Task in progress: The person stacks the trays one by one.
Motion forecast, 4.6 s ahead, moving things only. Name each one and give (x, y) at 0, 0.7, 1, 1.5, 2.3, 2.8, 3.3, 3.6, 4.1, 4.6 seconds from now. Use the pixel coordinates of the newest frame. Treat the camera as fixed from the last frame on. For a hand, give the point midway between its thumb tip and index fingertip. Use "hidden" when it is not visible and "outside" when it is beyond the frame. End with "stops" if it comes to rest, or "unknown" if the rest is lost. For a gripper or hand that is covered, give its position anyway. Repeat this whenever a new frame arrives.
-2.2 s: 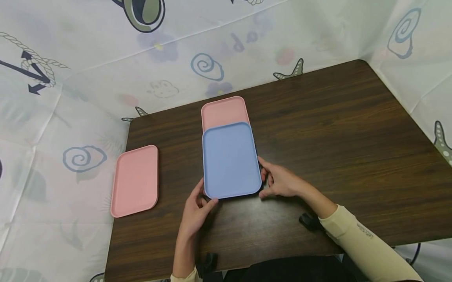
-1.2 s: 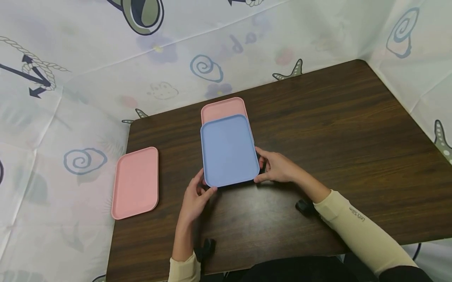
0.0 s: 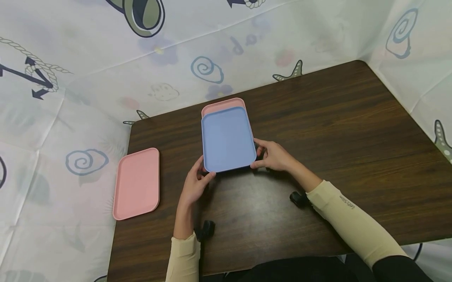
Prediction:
blue tray: (228, 139) (227, 134) (227, 131) (227, 130) stops
left hand: (203, 163) (204, 157) (204, 155) (204, 152) (204, 151) (204, 152) (204, 154) (204, 160) (197, 179) (166, 201)
right hand: (246, 152) (246, 147) (245, 146) (244, 143) (245, 142) (245, 142) (246, 143) (246, 144) (239, 146) (199, 187)

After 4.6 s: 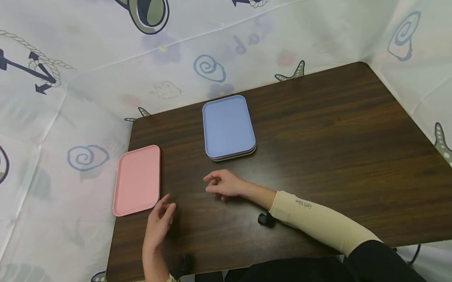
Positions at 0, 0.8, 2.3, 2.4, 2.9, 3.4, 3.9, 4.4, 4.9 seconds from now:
pink tray: (138, 180) (137, 180) (147, 182) (147, 183) (150, 187) (157, 189) (169, 175) (205, 167) (230, 173)
left hand: (167, 198) (111, 206) (125, 213) (125, 214) (132, 217) (142, 219) (152, 209) (183, 200) (201, 202)
right hand: (200, 185) (168, 194) (171, 189) (170, 189) (170, 190) (179, 184) (196, 176) (233, 178) (256, 194)

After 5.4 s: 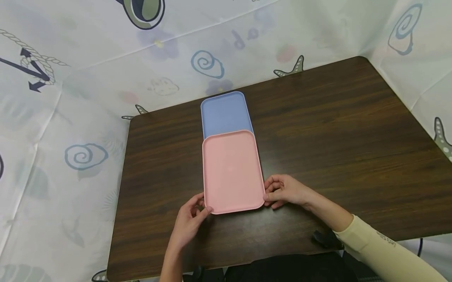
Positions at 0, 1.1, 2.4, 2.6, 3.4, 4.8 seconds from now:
pink tray: (233, 172) (231, 155) (228, 133) (227, 131) (227, 124) (226, 122)
left hand: (205, 200) (205, 182) (202, 159) (201, 156) (200, 147) (200, 144)
right hand: (258, 193) (256, 174) (250, 151) (249, 147) (247, 139) (247, 135)

